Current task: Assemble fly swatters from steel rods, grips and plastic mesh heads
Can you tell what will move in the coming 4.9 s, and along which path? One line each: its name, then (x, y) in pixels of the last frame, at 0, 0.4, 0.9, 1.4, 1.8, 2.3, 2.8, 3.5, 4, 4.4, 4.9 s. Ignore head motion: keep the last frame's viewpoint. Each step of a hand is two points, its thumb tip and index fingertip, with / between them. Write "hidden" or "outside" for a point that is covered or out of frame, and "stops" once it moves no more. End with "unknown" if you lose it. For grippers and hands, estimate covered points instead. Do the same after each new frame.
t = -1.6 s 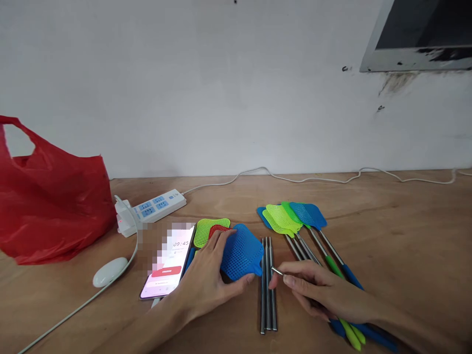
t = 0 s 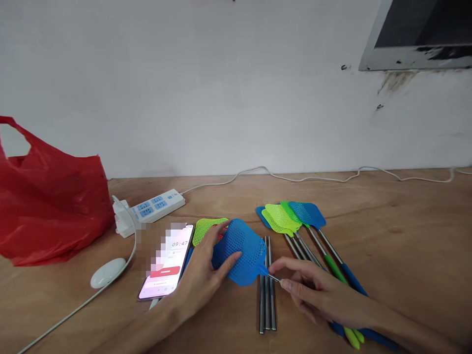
blue mesh swatter head: (240, 253) (240, 253) (246, 258) (247, 259) (270, 216) (311, 209) (325, 216) (329, 239) (333, 237) (329, 237) (339, 234)
steel rod with blue grip: (321, 305) (321, 305) (322, 310) (324, 309) (337, 295) (285, 270) (270, 280) (260, 287) (261, 286) (260, 287) (265, 286)
left hand: (239, 252)/(233, 224) (237, 253)/(230, 221) (242, 260)/(232, 224) (243, 268)/(234, 226) (234, 247)/(230, 222) (251, 266)/(248, 293) (264, 297)/(247, 318) (261, 290)/(245, 309) (269, 286)/(247, 308) (268, 288)/(244, 311) (272, 291)/(247, 313)
right hand: (278, 282)/(268, 279) (278, 279)/(269, 284) (277, 279)/(269, 294) (278, 279)/(275, 296) (291, 239)/(295, 262) (298, 229)/(297, 232) (297, 238)/(298, 243) (285, 264)/(285, 262) (292, 255)/(292, 256) (288, 259)/(287, 259) (294, 254)/(296, 256)

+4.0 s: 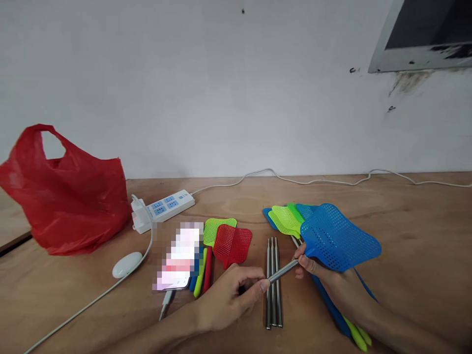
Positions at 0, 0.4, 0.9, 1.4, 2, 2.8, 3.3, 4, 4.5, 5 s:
blue mesh swatter head: (339, 238) (335, 237) (345, 235) (346, 227) (357, 230) (351, 216) (351, 219) (339, 235) (312, 197) (298, 213)
steel rod with blue grip: (268, 282) (267, 283) (272, 283) (268, 279) (271, 283) (265, 271) (265, 269) (267, 281) (348, 283) (344, 279)
left hand: (275, 282)/(254, 303) (274, 284)/(251, 305) (278, 286)/(254, 307) (276, 283)/(250, 302) (276, 284)/(251, 305) (268, 279)/(265, 299) (265, 277)/(253, 299) (273, 286)/(261, 312) (266, 277)/(269, 291) (259, 279)/(255, 292)
right hand: (298, 254)/(298, 256) (294, 258)/(293, 258) (300, 253)/(302, 256) (306, 243)/(309, 248) (305, 249)/(304, 254) (332, 221)/(315, 234) (324, 224)/(310, 234) (307, 249)/(290, 260) (319, 225)/(321, 248) (306, 230)/(320, 247)

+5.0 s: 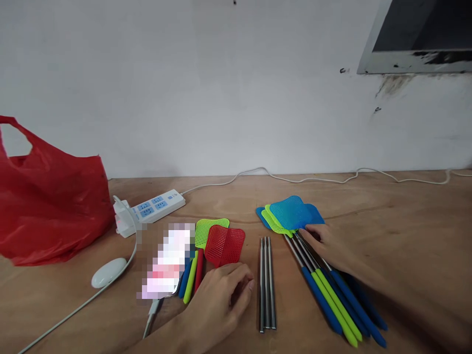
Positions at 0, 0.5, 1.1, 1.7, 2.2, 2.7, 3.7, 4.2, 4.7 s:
steel rod with blue grip: (336, 277) (341, 299) stops
red mesh swatter head: (224, 246) (224, 246) (224, 246) (229, 244) (234, 246) stops
red grip: (198, 271) (198, 271) (198, 271) (208, 288) (215, 300) (227, 323) (241, 285) (245, 285) (245, 277)
steel rod: (271, 283) (271, 283) (271, 283) (273, 284) (276, 296) (299, 292) (297, 258) (287, 248) (286, 244)
left hand: (252, 282)/(249, 295) (247, 277)/(243, 290) (241, 271)/(232, 288) (236, 261)/(224, 281) (229, 255)/(218, 275) (243, 295)/(234, 306) (247, 292)/(236, 294) (247, 288)/(238, 292) (249, 280)/(239, 290)
right hand: (299, 229)/(312, 245) (299, 233)/(306, 240) (292, 272)/(268, 268) (287, 272)/(271, 272) (286, 281)/(272, 285) (287, 277)/(286, 277) (299, 232)/(295, 238) (306, 226)/(293, 236) (304, 225)/(295, 232)

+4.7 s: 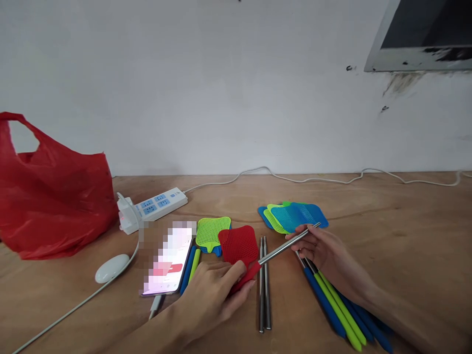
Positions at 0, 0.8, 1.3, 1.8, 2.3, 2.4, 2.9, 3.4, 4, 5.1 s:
red mesh swatter head: (239, 245) (239, 245) (239, 245) (242, 245) (244, 250) (243, 251) (243, 256) (244, 259) (245, 256) (240, 242)
red grip: (246, 276) (252, 293) (311, 307) (354, 312) (349, 308) (348, 308) (356, 316) (355, 327) (352, 323) (376, 342)
steel rod: (288, 244) (284, 268) (314, 255) (320, 259) (317, 256) (316, 257) (313, 267) (308, 274) (312, 270) (302, 291)
lime green mesh swatter head: (212, 232) (212, 232) (212, 232) (212, 232) (212, 232) (212, 232) (218, 227) (222, 221) stops
left hand: (250, 278)/(240, 288) (260, 299)/(244, 305) (250, 277)/(253, 281) (239, 272)/(243, 239) (245, 276)/(244, 246) (244, 277)/(243, 245) (243, 278)/(240, 251) (244, 284)/(243, 249) (247, 285)/(248, 243) (246, 254)/(234, 226)
right hand: (307, 224)/(297, 231) (293, 259)/(281, 268) (314, 226)/(306, 244) (304, 225)/(300, 245) (302, 225)/(298, 245) (302, 226)/(297, 246) (294, 239)/(286, 250) (289, 245)/(280, 255) (294, 242)/(286, 252) (276, 278)/(280, 283)

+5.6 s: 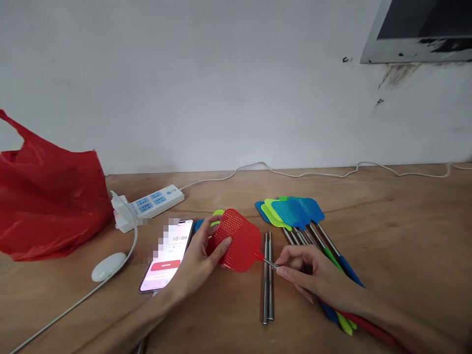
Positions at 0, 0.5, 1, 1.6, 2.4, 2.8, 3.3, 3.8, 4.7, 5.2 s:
red mesh swatter head: (237, 240) (238, 243) (239, 244) (239, 242) (243, 249) (244, 251) (282, 194) (279, 200) (285, 208) (285, 208)
red grip: (369, 330) (378, 340) (374, 332) (369, 322) (381, 337) (379, 333) (333, 299) (353, 292) (360, 309) (360, 309)
steel rod: (299, 280) (302, 282) (301, 280) (305, 282) (313, 295) (315, 295) (309, 249) (314, 242) hidden hidden
steel rod: (265, 279) (265, 279) (265, 279) (265, 279) (265, 279) (265, 279) (265, 279) (265, 279) (265, 279) (252, 276)
lime green mesh swatter head: (218, 213) (218, 213) (218, 213) (218, 213) (218, 213) (218, 213) (218, 213) (221, 224) (226, 226) (230, 226)
left hand: (233, 235)/(228, 220) (237, 237)/(230, 225) (238, 239)/(230, 222) (239, 239)/(233, 221) (242, 247)/(231, 219) (243, 247)/(233, 221) (233, 243)/(235, 236) (236, 261)/(236, 243) (238, 265)/(243, 249) (229, 255)/(224, 239)
right hand: (275, 268)/(280, 273) (275, 272)/(282, 280) (275, 273)/(279, 280) (280, 263)/(278, 283) (276, 274)/(273, 295) (275, 272)/(273, 292) (294, 234)/(287, 223) (307, 236)/(298, 216) (277, 252)/(272, 255) (276, 256)/(273, 260)

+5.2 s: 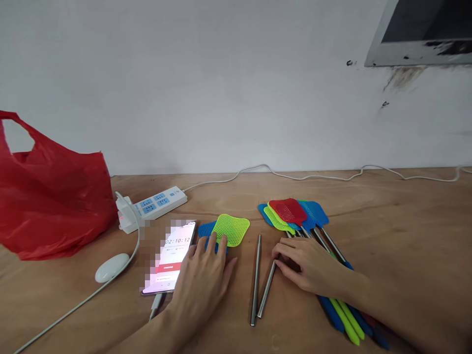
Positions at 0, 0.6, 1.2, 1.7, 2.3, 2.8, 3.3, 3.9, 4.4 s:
steel rod: (269, 280) (266, 275) (271, 278) (287, 288) (312, 297) (304, 292) (284, 244) (283, 244) (274, 256)
steel rod: (256, 280) (243, 275) (243, 275) (248, 276) (286, 286) stops
lime green grip: (197, 256) (198, 256) (212, 270) (226, 282) (239, 281) (239, 285) (241, 287) (245, 280) (248, 282)
left hand: (232, 258)/(226, 241) (236, 270)/(233, 247) (210, 265)/(215, 259) (220, 289)/(229, 281) (235, 285)/(243, 283) (237, 287)/(245, 285) (239, 291)/(244, 286) (247, 281)/(246, 282) (251, 281)/(249, 283)
right hand: (279, 260)/(276, 263) (280, 259)/(276, 264) (280, 260)/(276, 265) (278, 267)/(280, 266) (286, 262)/(291, 265) (284, 259)/(285, 251) (295, 221)/(298, 224) (291, 227)/(292, 230) (282, 242)/(277, 254)

